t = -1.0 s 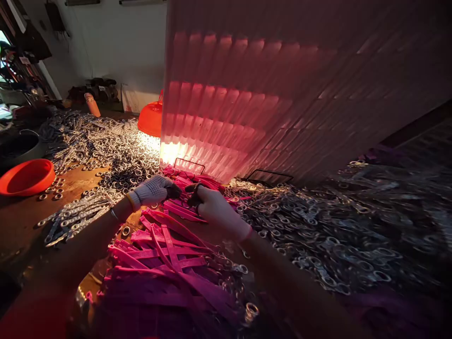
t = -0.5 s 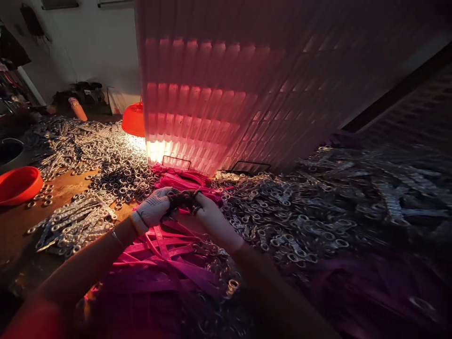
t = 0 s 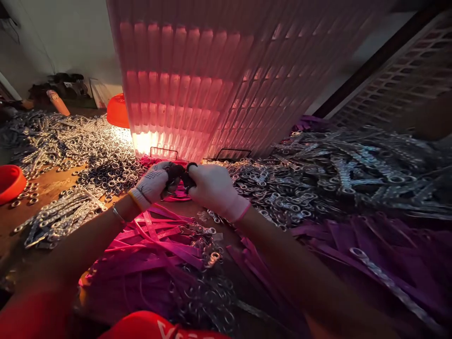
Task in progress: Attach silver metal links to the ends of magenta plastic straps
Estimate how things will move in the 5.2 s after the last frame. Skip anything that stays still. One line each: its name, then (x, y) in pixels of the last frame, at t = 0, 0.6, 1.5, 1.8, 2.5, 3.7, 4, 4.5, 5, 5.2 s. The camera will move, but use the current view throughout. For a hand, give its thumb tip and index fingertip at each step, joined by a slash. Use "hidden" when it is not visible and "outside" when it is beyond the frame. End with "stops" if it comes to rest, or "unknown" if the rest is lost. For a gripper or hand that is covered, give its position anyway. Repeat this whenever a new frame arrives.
small dark pliers: (186, 176) (208, 200) (194, 219) (190, 226) (209, 205) (192, 207) (195, 209) (193, 223) (212, 218) (213, 219)
left hand: (185, 168)/(179, 176) (205, 196)/(200, 193) (185, 231)/(181, 236) (181, 229)/(179, 235) (177, 214)/(174, 223) (187, 201)/(191, 215) (184, 208)/(189, 205) (184, 216)/(182, 222) (191, 192)/(189, 194) (194, 196)/(194, 195)
right hand: (189, 184)/(187, 181) (212, 213)/(208, 210) (204, 235)/(195, 231) (203, 237)/(192, 234) (213, 208)/(207, 208) (189, 213)/(183, 204) (188, 205)/(188, 205) (199, 231)/(192, 228) (213, 219)/(206, 220) (214, 222)/(205, 214)

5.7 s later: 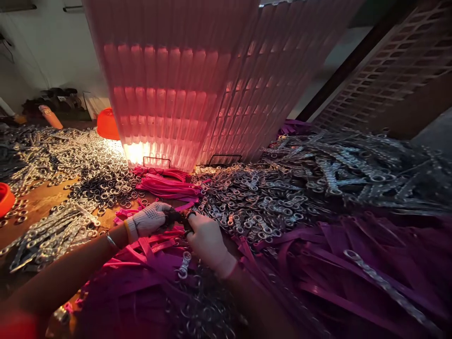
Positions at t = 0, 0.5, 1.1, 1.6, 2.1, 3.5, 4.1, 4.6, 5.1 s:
small dark pliers: (187, 221) (182, 230) (204, 210) (208, 209) (213, 217) (208, 229) (211, 238) (215, 226) (202, 217)
left hand: (172, 220)/(175, 224) (174, 234)/(173, 240) (183, 219)/(183, 220) (197, 217)/(198, 217) (193, 220)/(193, 217) (199, 228)/(196, 229) (204, 244)/(201, 244) (191, 208)/(191, 210) (187, 209)/(188, 217)
right hand: (194, 230)/(188, 227) (193, 240)/(185, 235) (207, 216)/(203, 216) (214, 211)/(209, 210) (220, 223)/(212, 217) (207, 233)/(199, 232) (214, 247)/(212, 249) (218, 234)/(210, 231) (206, 225)/(195, 217)

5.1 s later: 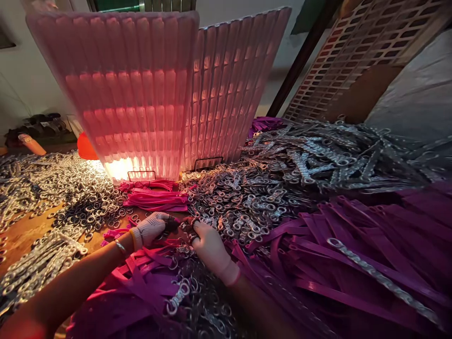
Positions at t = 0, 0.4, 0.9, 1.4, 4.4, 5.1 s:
small dark pliers: (191, 229) (176, 239) (175, 241) (180, 241) (189, 216) (156, 244)
left hand: (175, 223)/(177, 231) (170, 242)/(164, 249) (168, 243)/(164, 251) (165, 253)/(167, 258) (170, 229)/(170, 232) (148, 247)/(154, 234)
right hand: (196, 236)/(184, 229) (183, 247)/(180, 248) (181, 247)/(178, 247) (188, 251)/(181, 244) (180, 217)/(178, 210) (152, 248)/(144, 240)

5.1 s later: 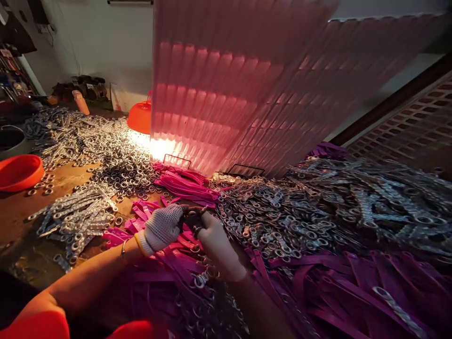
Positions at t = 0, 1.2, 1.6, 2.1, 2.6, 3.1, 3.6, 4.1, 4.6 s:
small dark pliers: (196, 221) (191, 223) (191, 221) (211, 221) (215, 233) (192, 230) (189, 234) (214, 240) (210, 238)
left hand: (182, 222)/(191, 213) (178, 220)/(182, 218) (186, 216)/(181, 220) (210, 190)/(209, 191) (206, 205)/(206, 205) (187, 222)/(182, 229) (187, 228)/(184, 236) (113, 178)/(117, 176) (183, 198)/(182, 198)
right hand: (191, 224)/(183, 214) (183, 220)/(184, 221) (193, 228)/(189, 225) (209, 221)/(207, 227) (217, 236)/(206, 231) (201, 239)/(192, 235) (196, 239)/(191, 240) (220, 249)/(208, 244) (219, 252)/(205, 242)

